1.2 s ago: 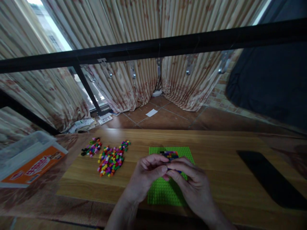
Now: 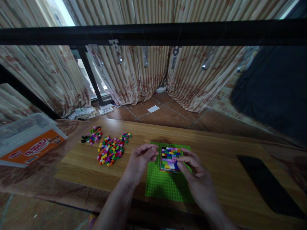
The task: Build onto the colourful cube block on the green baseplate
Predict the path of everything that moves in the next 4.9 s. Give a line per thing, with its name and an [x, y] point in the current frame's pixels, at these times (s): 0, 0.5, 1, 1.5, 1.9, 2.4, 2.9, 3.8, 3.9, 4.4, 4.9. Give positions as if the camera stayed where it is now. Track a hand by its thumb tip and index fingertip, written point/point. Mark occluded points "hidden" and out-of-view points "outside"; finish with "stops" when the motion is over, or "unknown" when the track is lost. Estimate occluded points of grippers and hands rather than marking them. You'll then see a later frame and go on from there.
small orange brick: hidden hidden hidden [166, 154] [173, 163] [182, 160] [177, 163] [177, 163] hidden hidden hidden
left hand: [159, 148]/[159, 148] [159, 150]/[160, 149] [162, 149]/[160, 149] [168, 153]/[170, 154] [175, 161]/[174, 153] [154, 148]/[154, 148] [151, 150]/[152, 151] [152, 152]/[153, 152] [152, 152]/[154, 152] [135, 146]/[137, 146] [111, 161]/[116, 156]
right hand: [178, 162]/[175, 163] [176, 163]/[175, 162] [175, 163]/[176, 161] [179, 162]/[176, 157] [175, 166]/[168, 160] [185, 163]/[183, 162] [179, 164]/[177, 164] [176, 164]/[181, 158] [175, 164]/[180, 159] [197, 152]/[196, 154] [194, 153]/[193, 155]

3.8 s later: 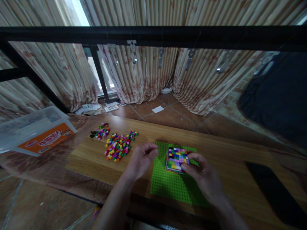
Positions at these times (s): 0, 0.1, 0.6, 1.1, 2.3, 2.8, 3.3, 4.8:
small dark purple brick: hidden hidden hidden hidden hidden hidden [156, 151] [187, 164]
small lime green brick: hidden hidden hidden hidden hidden hidden [155, 147] [167, 152]
left hand: [160, 151]/[160, 151] [160, 151]/[161, 151] [143, 144]/[144, 144] [118, 156]/[122, 153] [124, 147]/[126, 148] [124, 155]/[127, 151] [156, 149]/[156, 145] [167, 150]/[164, 148]
right hand: [183, 164]/[187, 159] [182, 164]/[187, 160] [204, 154]/[203, 156] [202, 155]/[200, 157] [194, 156]/[191, 157] [192, 158]/[189, 159] [188, 163]/[187, 159] [190, 168]/[184, 164]

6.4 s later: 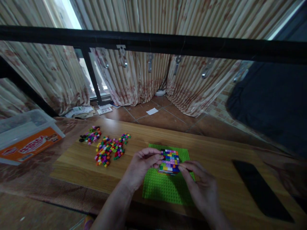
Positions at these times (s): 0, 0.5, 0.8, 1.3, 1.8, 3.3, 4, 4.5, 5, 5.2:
small lime green brick: [162, 157] [168, 162] [171, 166] [180, 166] [179, 169] hidden hidden hidden hidden hidden
small light green brick: hidden hidden hidden hidden hidden hidden [149, 153] [173, 169] stops
left hand: [163, 156]/[162, 155] [172, 166]/[172, 160] [175, 171]/[173, 164] [174, 168]/[174, 163] [162, 157]/[162, 158] [109, 154]/[115, 150] [149, 156]/[150, 154] [172, 170]/[175, 172] [166, 166]/[171, 165] [167, 167]/[171, 161]
right hand: [181, 168]/[178, 168] [175, 172]/[173, 163] [171, 173]/[170, 165] [180, 171]/[179, 164] [181, 172]/[177, 168] [186, 174]/[185, 169] [185, 167]/[182, 163] [176, 172]/[173, 170] [180, 172]/[177, 171] [179, 171]/[177, 170]

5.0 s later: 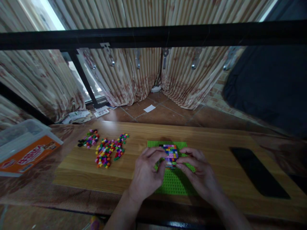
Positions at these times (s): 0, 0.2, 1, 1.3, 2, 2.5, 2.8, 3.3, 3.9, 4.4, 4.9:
small yellow brick: hidden hidden hidden hidden hidden hidden hidden hidden [160, 161] [166, 165] [169, 163]
left hand: [165, 161]/[170, 159] [166, 161]/[169, 156] [170, 160]/[169, 147] [171, 160]/[170, 148] [173, 163]/[170, 149] [169, 159]/[167, 148] [117, 146]/[117, 140] [104, 158]/[105, 155] [159, 163]/[162, 162] [168, 168]/[166, 162] [154, 155]/[154, 156]
right hand: [179, 165]/[176, 165] [178, 164]/[177, 164] [176, 161]/[177, 161] [176, 161]/[177, 161] [176, 162]/[177, 162] [176, 164]/[178, 162] [178, 159]/[177, 160] [178, 159]/[177, 159] [182, 157]/[181, 156] [171, 169]/[165, 166] [174, 165]/[170, 163]

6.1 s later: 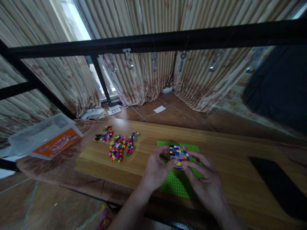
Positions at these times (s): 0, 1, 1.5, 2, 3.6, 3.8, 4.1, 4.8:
small white brick: hidden hidden hidden hidden hidden hidden [149, 150] [163, 165]
left hand: [176, 160]/[170, 148] [112, 163]/[118, 159] [115, 157]/[118, 153] [116, 149]/[119, 145] [121, 145]/[121, 145] [120, 142]/[120, 141] [147, 148]/[148, 147] [163, 166]/[161, 163]
right hand: [185, 167]/[181, 164] [189, 163]/[189, 159] [189, 162]/[189, 159] unknown

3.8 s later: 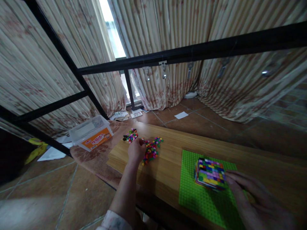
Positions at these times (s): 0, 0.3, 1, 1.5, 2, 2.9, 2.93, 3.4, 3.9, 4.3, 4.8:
small white brick: hidden [176, 158] [193, 178] hidden hidden [157, 159] stops
small light purple brick: hidden hidden [192, 176] [143, 142] [166, 155] [209, 176] [209, 176] [206, 176] [207, 177] [208, 178] hidden
left hand: [145, 144]/[145, 143] [176, 155]/[176, 154] [197, 179]/[192, 175] [146, 144]/[144, 142] [169, 159]/[167, 157] [207, 179]/[211, 180] [207, 179]/[211, 179] [205, 177]/[203, 174] [204, 177]/[201, 174] [196, 181]/[200, 175] [155, 161]/[159, 163]
right hand: [232, 183]/[228, 180] [211, 188]/[207, 179] [198, 181]/[192, 180] [165, 169]/[159, 170] [174, 166]/[169, 163] [217, 170]/[221, 163] [216, 171]/[221, 163] [213, 172]/[222, 162] [213, 173]/[219, 162] [214, 172]/[220, 163] [220, 170]/[222, 164]

